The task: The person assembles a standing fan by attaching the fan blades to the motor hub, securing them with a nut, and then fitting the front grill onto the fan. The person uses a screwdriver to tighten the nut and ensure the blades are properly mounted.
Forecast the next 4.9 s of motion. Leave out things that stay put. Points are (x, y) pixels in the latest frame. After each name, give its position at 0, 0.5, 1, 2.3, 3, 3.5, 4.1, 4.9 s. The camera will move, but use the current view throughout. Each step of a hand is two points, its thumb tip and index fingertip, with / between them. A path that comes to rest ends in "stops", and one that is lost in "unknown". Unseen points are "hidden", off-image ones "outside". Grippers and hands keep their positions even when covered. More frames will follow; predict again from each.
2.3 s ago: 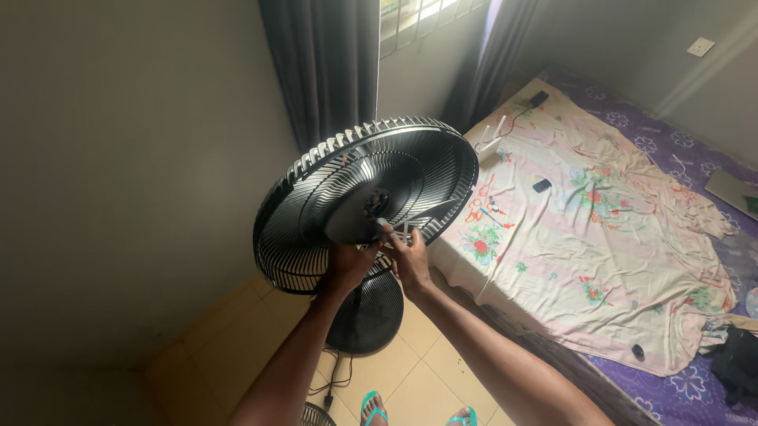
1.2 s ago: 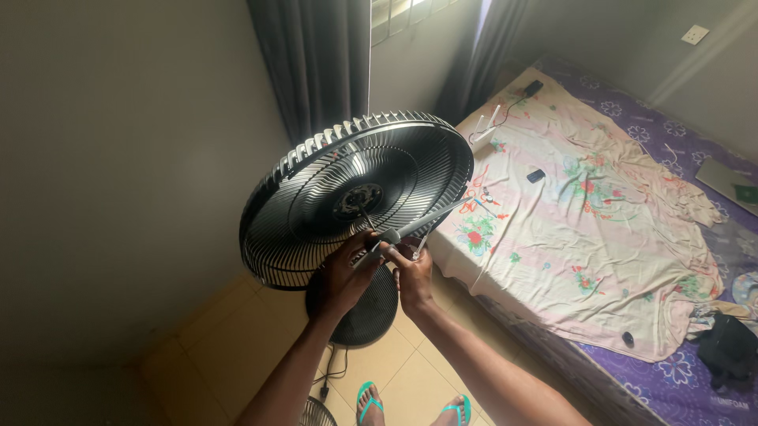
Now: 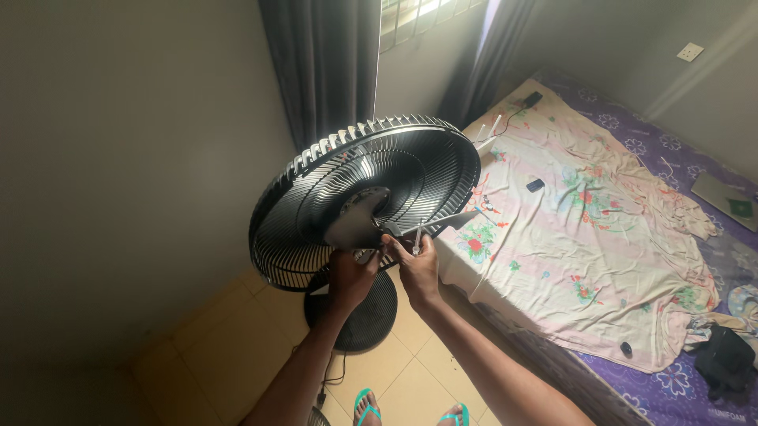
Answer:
three-bladed fan propeller: (381, 232) (378, 221) (378, 220) hidden hidden hidden hidden (369, 204)
small screwdriver: (417, 240) (406, 229) (401, 229) (641, 318) (650, 256) (634, 257) (566, 263) (418, 277)
black blade cap nut: (627, 349) (627, 349) (627, 349) (627, 349) (631, 344) (633, 340) (591, 313) (494, 251)
left hand: (383, 246)/(379, 240) (375, 236)/(371, 237) (378, 234)/(377, 236) (650, 321)/(645, 324) (656, 261)/(648, 262) (641, 262)/(634, 264) (572, 265)/(568, 267) (434, 268)/(434, 291)
right hand: (385, 236)/(398, 237) (394, 228)/(395, 226) (394, 232)/(395, 227) (625, 356)/(630, 347) (667, 323)/(671, 324) (642, 330)/(648, 330) (619, 340)/(620, 337) (516, 259)/(507, 243)

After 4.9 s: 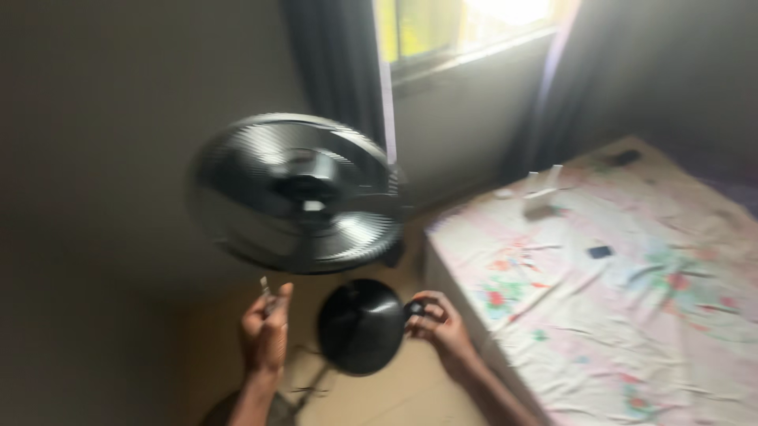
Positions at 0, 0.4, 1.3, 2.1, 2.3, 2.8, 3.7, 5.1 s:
three-bladed fan propeller: (311, 211) (311, 211) (311, 211) (311, 211) (311, 211) (311, 211) (311, 211) (299, 228)
small screwdriver: (267, 293) (191, 245) (174, 93) hidden hidden hidden hidden (250, 206)
black blade cap nut: (416, 310) (331, 266) (298, 246) (292, 252) (290, 251) (280, 240) (289, 247) (291, 244)
left hand: (287, 290)/(285, 315) (233, 247)/(208, 264) (186, 107)/(202, 115) (276, 154)/(273, 160) (275, 150)/(272, 160) (279, 158)/(284, 165) (275, 162)/(283, 162) (256, 220)/(262, 208)
right hand: (414, 321)/(417, 302) (309, 265)/(319, 255) (267, 230)/(283, 235) (269, 236)/(278, 236) (266, 240)/(270, 234) (250, 227)/(271, 228) (277, 238)/(282, 246) (274, 231)/(274, 245)

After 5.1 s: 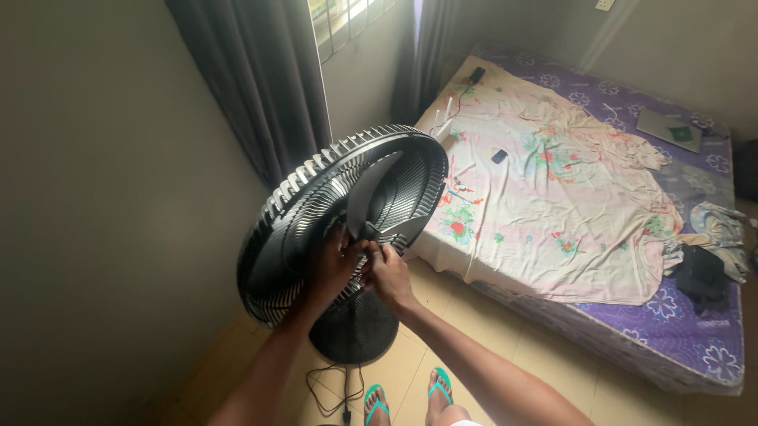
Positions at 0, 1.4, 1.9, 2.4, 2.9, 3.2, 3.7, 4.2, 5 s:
small screwdriver: (345, 232) (341, 224) (346, 219) (345, 219) (352, 214) stops
left hand: (363, 241)/(357, 227) (367, 240)/(363, 232) (373, 241)/(361, 242) (370, 239)/(364, 237) (374, 236)/(365, 242) (376, 238)/(361, 244) (371, 237)/(363, 242) (378, 239)/(360, 247) (373, 235)/(360, 245)

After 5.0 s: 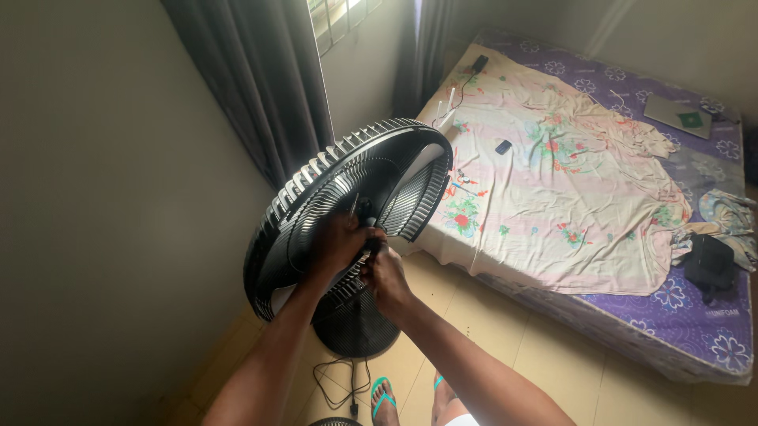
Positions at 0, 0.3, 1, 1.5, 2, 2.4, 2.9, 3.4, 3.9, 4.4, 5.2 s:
right hand: (378, 241)/(367, 250) (381, 232)/(363, 249) (389, 233)/(366, 253) (389, 233)/(367, 255) (389, 231)/(362, 254) (388, 234)/(366, 246) (380, 232)/(364, 254) (386, 237)/(362, 252) (385, 232)/(363, 258) (384, 232)/(365, 255) (391, 246)/(389, 256)

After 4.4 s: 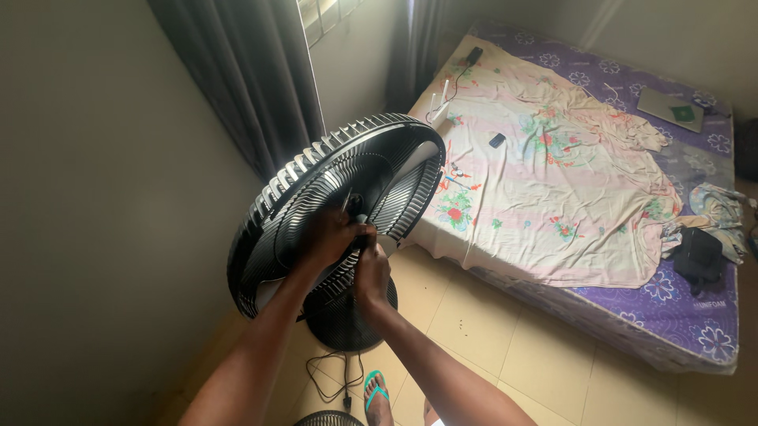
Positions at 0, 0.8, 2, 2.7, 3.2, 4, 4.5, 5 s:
small screwdriver: (346, 202) (345, 207) (343, 208) (337, 208) (339, 205) (339, 203) (336, 208) (334, 213)
left hand: (371, 227)/(350, 239) (365, 230)/(361, 234) (358, 230)/(355, 233) (357, 230)/(356, 228) (361, 229)/(352, 230) (361, 230)/(356, 232) (361, 231)/(358, 228) (352, 238)/(353, 237)
right hand: (374, 228)/(356, 251) (382, 242)/(380, 253) (373, 230)/(356, 254) (368, 228)/(354, 247) (364, 231)/(356, 249) (359, 240)/(365, 248) stops

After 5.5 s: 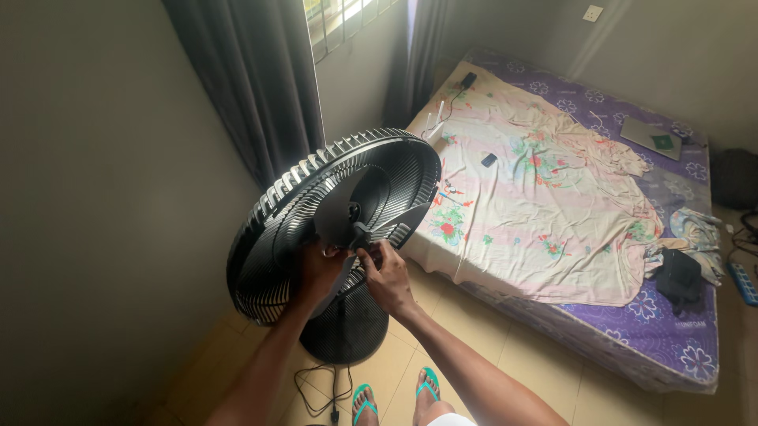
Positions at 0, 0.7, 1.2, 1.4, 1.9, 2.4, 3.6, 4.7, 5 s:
small screwdriver: (327, 250) (323, 239) (314, 228) (328, 231) (326, 217) (228, 163) (239, 172) (243, 177) (247, 177)
black blade cap nut: (371, 252) (376, 240) (365, 240) (365, 240) (362, 236) (361, 241) (361, 241) (361, 241) hidden
left hand: (353, 251)/(346, 247) (356, 248)/(347, 234) (335, 239)/(334, 235) (340, 248)/(336, 250) (348, 232)/(335, 225) (284, 181)/(249, 163) (279, 190)/(249, 194) (282, 197)/(250, 199) (286, 197)/(260, 200)
right hand: (359, 251)/(368, 251) (367, 250)/(372, 222) (362, 254)/(368, 214) (363, 254)/(369, 216) (363, 251)/(365, 215) (371, 255)/(373, 220) (359, 266)/(364, 260) (374, 304)/(374, 272) (361, 267)/(373, 224)

